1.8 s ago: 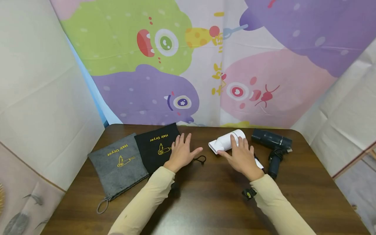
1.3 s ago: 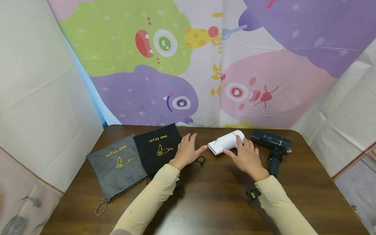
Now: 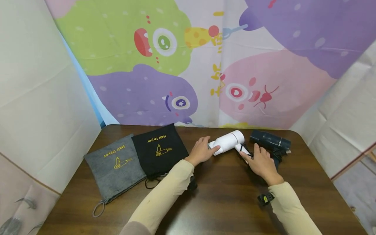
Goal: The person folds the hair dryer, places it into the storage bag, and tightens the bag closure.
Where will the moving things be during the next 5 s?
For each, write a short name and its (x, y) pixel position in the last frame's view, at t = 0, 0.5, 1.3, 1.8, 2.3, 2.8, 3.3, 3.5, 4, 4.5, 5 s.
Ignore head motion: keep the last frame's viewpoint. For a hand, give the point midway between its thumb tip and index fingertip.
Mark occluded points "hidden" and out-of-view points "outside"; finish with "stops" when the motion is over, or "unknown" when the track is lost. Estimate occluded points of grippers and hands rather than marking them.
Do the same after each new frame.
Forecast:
white folding hair dryer: (231, 142) (231, 142) (232, 143) (230, 143) (228, 141) (225, 139) (223, 139) (223, 138) (221, 139) (217, 143) (212, 147)
left hand: (211, 140) (214, 141) (214, 143) (213, 144) (212, 142) (208, 139) (207, 139) (206, 139) (204, 139) (201, 143) (198, 145)
right hand: (244, 146) (244, 151) (243, 157) (242, 157) (240, 155) (237, 152) (237, 150) (236, 149) (235, 150) (232, 153) (228, 155)

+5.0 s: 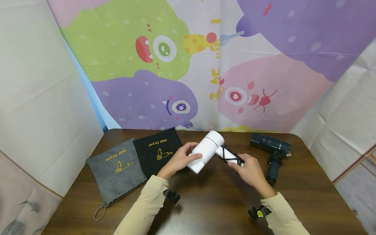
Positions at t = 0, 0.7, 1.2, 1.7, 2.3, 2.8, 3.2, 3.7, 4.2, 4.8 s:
white folding hair dryer: (211, 149) (203, 157) (200, 158) (200, 160) (200, 161) (200, 160) (199, 160) (199, 161) (199, 161) (202, 163)
right hand: (228, 158) (221, 161) (219, 162) (218, 164) (219, 170) (218, 167) (217, 167) (216, 167) (215, 167) (213, 166)

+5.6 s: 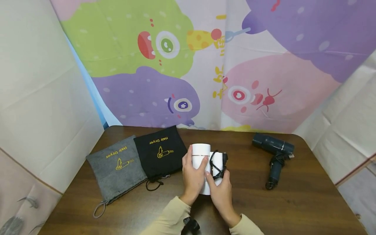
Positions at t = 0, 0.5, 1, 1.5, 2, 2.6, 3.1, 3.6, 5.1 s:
left hand: (197, 149) (197, 150) (197, 151) (198, 150) (195, 150) (193, 151) (194, 150) (194, 150) (176, 152)
right hand: (211, 168) (211, 168) (213, 167) (213, 167) (212, 168) (212, 172) (215, 171) (217, 170) (220, 170)

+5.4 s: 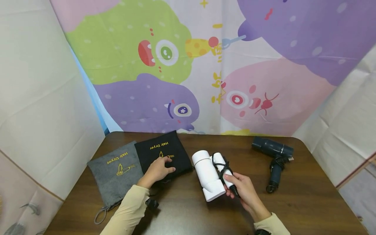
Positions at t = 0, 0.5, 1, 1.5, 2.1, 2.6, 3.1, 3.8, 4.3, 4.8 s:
white folding hair dryer: (211, 174) (212, 175) (212, 175) (212, 175) (212, 175) (211, 175) (208, 176) (202, 181) (199, 183) (198, 186)
black drawstring storage bag: (162, 155) (162, 155) (162, 155) (163, 156) (163, 156) (164, 157) (166, 159) (171, 160) (172, 162) (175, 164)
left hand: (173, 162) (172, 168) (171, 170) (172, 169) (176, 165) (177, 160) (181, 154) (188, 150) (192, 151) (195, 154)
right hand: (220, 174) (220, 174) (220, 174) (221, 174) (221, 175) (220, 174) (217, 176) (210, 179) (205, 181) (202, 182)

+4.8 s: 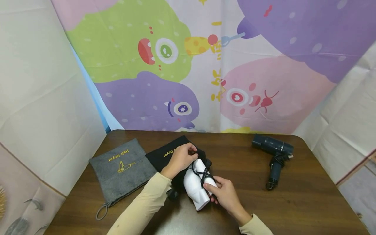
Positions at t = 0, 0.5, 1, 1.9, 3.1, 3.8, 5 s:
black drawstring storage bag: (175, 161) (175, 161) (177, 160) (182, 159) (186, 160) (182, 161) (180, 158)
left hand: (195, 152) (199, 153) (202, 153) (196, 156) (199, 168) stops
right hand: (202, 179) (200, 182) (199, 182) (200, 176) (199, 172) (195, 169) (191, 163)

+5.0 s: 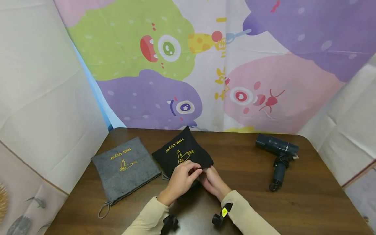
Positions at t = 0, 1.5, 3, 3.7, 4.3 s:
left hand: (199, 167) (198, 169) (180, 171) (172, 181) (171, 177)
right hand: (194, 163) (207, 163) (212, 162) (215, 166) (215, 170)

